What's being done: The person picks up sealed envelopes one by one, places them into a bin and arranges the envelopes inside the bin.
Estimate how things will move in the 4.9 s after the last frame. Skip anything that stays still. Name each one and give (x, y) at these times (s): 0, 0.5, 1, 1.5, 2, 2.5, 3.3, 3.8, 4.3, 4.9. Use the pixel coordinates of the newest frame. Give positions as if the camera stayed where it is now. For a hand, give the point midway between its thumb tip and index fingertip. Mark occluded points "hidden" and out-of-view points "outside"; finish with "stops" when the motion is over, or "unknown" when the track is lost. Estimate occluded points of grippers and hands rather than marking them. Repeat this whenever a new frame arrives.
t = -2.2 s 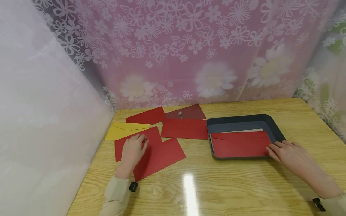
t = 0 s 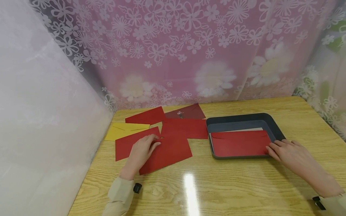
red envelope: (163, 152) (167, 145) (180, 133) (203, 124) (233, 116) (246, 126) (242, 141) stops
left hand: (164, 143) (168, 135) (180, 125) (198, 114) (220, 107) (237, 117) (235, 132) (234, 134) (229, 124) (190, 114)

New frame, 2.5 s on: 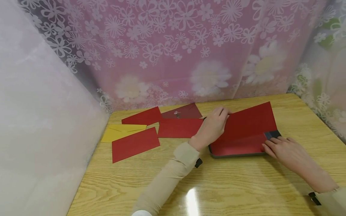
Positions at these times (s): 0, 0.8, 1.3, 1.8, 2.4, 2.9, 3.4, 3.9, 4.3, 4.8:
red envelope: (242, 124) (238, 139) (238, 141) (238, 145) stops
red envelope: (136, 144) (136, 144) (136, 144) (136, 144) (136, 144) (136, 144) (135, 145) (135, 147) (133, 149) (128, 144)
left hand: (233, 115) (231, 130) (230, 132) (225, 123) (186, 114) (155, 121) (139, 135) (140, 141) (135, 142) (134, 132)

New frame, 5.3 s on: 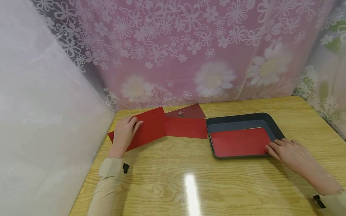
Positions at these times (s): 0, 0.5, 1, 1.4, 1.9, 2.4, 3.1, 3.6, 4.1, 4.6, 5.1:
red envelope: (139, 133) (157, 127) (193, 121) (225, 116) (247, 117) (243, 138) (242, 142) stops
left hand: (144, 124) (164, 117) (197, 109) (221, 103) (241, 108) (243, 127) (228, 120) (200, 115) (189, 118) (187, 124) (184, 130)

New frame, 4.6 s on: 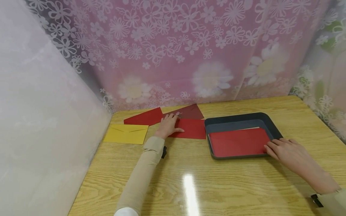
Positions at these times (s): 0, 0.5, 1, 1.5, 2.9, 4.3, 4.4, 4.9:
red envelope: (183, 128) (182, 134) (181, 129) (180, 119) (246, 120) (240, 143) stops
left hand: (185, 125) (182, 131) (179, 120) (180, 109) (241, 111) (210, 112) (203, 111) (164, 118)

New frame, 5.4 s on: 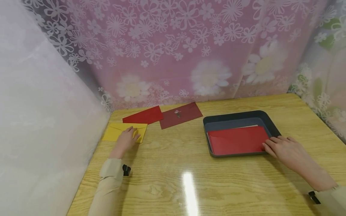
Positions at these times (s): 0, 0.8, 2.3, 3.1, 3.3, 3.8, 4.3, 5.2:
yellow envelope: (125, 133) (131, 135) (154, 144) (167, 144) (167, 144) (168, 145) (168, 148) (173, 136)
left hand: (143, 132) (150, 137) (175, 148) (182, 141) (170, 134) (166, 140) (166, 144) (168, 126)

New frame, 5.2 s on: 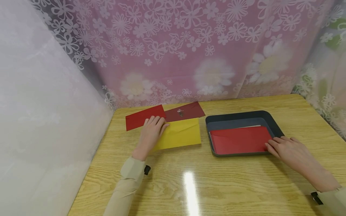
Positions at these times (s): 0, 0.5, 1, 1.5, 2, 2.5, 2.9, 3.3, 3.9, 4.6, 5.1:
yellow envelope: (175, 134) (197, 125) (234, 118) (248, 125) (243, 139) stops
red envelope: (145, 117) (145, 117) (145, 117) (145, 117) (145, 117) (145, 117) (145, 117) (145, 117) (145, 118) (141, 126) (141, 132)
maroon envelope with flower decoration: (184, 113) (184, 113) (184, 113) (184, 113) (184, 113) (184, 113) (184, 113) (184, 113) (182, 114) (180, 123) (182, 130)
left hand: (171, 125) (191, 115) (222, 109) (236, 115) (235, 126) (226, 119) (200, 111) (179, 115) (175, 122) (172, 132) (172, 140)

